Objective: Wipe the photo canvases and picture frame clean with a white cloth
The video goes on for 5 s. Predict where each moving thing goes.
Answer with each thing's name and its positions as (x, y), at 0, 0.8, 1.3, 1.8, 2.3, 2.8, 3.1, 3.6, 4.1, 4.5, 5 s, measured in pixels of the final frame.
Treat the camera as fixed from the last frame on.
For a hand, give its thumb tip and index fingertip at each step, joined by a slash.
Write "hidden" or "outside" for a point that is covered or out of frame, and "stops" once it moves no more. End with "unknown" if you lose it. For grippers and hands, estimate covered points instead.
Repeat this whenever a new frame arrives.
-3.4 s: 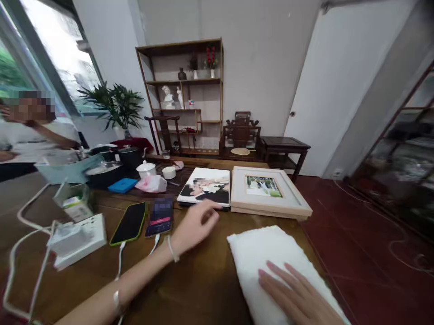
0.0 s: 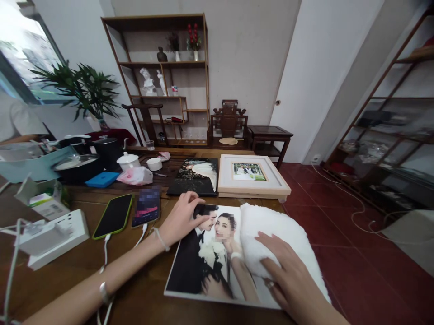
fluffy white cloth: (278, 246) (266, 226) (262, 234) (262, 236) (262, 261) (260, 233) (259, 237) (254, 258) (252, 233) (256, 293) (249, 223)
left hand: (209, 218)/(208, 204) (202, 263)/(207, 239) (203, 262)/(207, 238) (198, 260)/(207, 238) (199, 260)/(206, 237) (198, 260)/(207, 238) (198, 260)/(207, 237) (197, 260)/(207, 238) (196, 259)/(206, 237) (194, 257)/(206, 237) (193, 257)/(206, 236)
right hand: (281, 278)/(259, 264) (280, 250)/(265, 243) (261, 261)/(243, 252) (265, 262)/(249, 259) (273, 305)/(253, 299) (263, 258)/(245, 252) (258, 264)/(242, 258) (254, 293)/(236, 284) (246, 258)/(232, 250) outside (245, 243)/(230, 237)

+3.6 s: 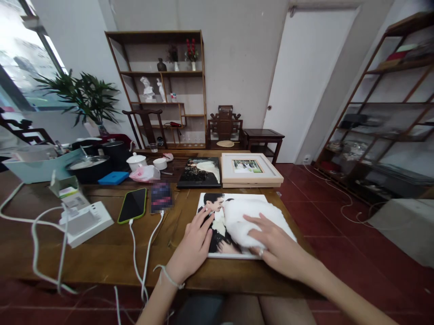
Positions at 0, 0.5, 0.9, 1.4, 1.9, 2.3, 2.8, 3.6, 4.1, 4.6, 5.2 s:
fluffy white cloth: (256, 225) (254, 208) (260, 246) (251, 201) (253, 247) (244, 200) (254, 250) (245, 223) (251, 215) (240, 226) (266, 210)
left hand: (211, 230)/(217, 216) (211, 230)/(217, 215) (208, 230)/(216, 215) (207, 230)/(216, 215) (207, 230)/(215, 215) (208, 230)/(216, 215) (208, 230)/(217, 215) (207, 228)/(213, 209) (207, 229)/(216, 213) (207, 225)/(209, 205) (213, 230)/(218, 216)
right hand: (258, 248)/(244, 245) (250, 226)/(239, 223) (269, 286)/(244, 278) (249, 216)/(236, 214) (259, 289)/(234, 277) (232, 215)/(227, 215) (263, 298)/(239, 292) (240, 248)/(227, 245) (249, 235)/(239, 233) (238, 257)/(220, 258) (264, 219)/(258, 221)

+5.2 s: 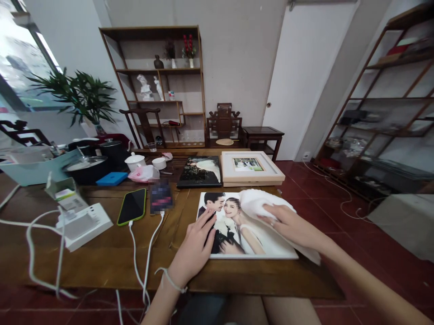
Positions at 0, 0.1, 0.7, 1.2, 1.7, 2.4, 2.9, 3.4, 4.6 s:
fluffy white cloth: (269, 209) (258, 203) (247, 198) (265, 249) (259, 201) (259, 208) (267, 249) (253, 199) (250, 206)
right hand: (267, 218)/(261, 221) (249, 206)/(247, 212) (247, 208)/(244, 213) (288, 291)/(268, 293) (263, 220)/(248, 218) (270, 231)/(252, 228) (283, 290)/(258, 290) (249, 208)/(244, 209) (244, 222)/(234, 222)

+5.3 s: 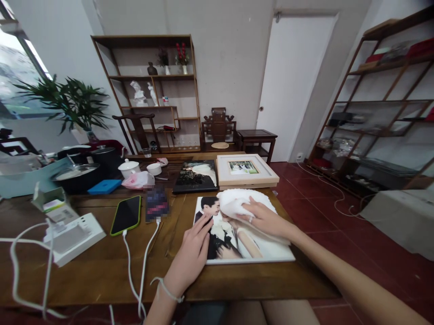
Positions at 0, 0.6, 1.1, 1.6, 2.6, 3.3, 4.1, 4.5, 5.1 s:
fluffy white cloth: (247, 206) (257, 251) (243, 203) (254, 260) (256, 233) (228, 202) (260, 244) (253, 203) (255, 235)
left hand: (209, 236)/(216, 220) (208, 235)/(217, 220) (209, 236)/(218, 222) (207, 235)/(216, 219) (215, 238)/(217, 217) stops
right hand: (239, 216)/(237, 221) (265, 294)/(248, 295) (237, 216)/(230, 219) (255, 311)/(236, 303) (256, 253)/(253, 256) (218, 211)/(216, 215) (267, 283)/(264, 282) (249, 218)/(242, 215) (264, 265)/(251, 266)

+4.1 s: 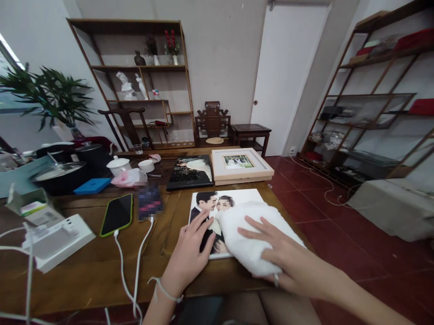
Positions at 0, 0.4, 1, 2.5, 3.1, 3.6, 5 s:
fluffy white cloth: (257, 237) (249, 196) (252, 228) (262, 230) (268, 231) (252, 202) (259, 222)
right hand: (264, 275)/(261, 274) (245, 212)/(238, 209) (261, 257)/(248, 259) (266, 263)/(254, 261) (273, 267)/(257, 263) (253, 220)/(242, 218) (263, 251)/(250, 248)

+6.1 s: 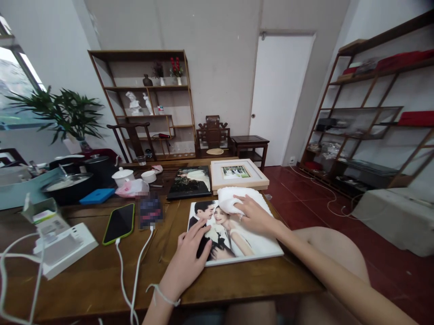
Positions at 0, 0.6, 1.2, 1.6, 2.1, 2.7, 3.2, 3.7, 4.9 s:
fluffy white cloth: (242, 202) (245, 223) (248, 242) (246, 202) (234, 254) (210, 206) (241, 204) (249, 249) (245, 215)
left hand: (210, 242)/(213, 228) (207, 241)/(213, 228) (206, 239)/(210, 223) (206, 239)/(210, 222) (201, 233)/(202, 213) (209, 241)/(213, 230) (207, 237)/(210, 226) (210, 241)/(210, 226) (206, 240)/(209, 226)
right hand: (236, 215)/(230, 212) (242, 244)/(234, 239) (248, 275)/(236, 274) (236, 208)/(233, 208) (246, 291)/(228, 297) (201, 211)/(202, 216) (239, 211)/(238, 213) (259, 287)/(248, 289) (247, 232)/(239, 230)

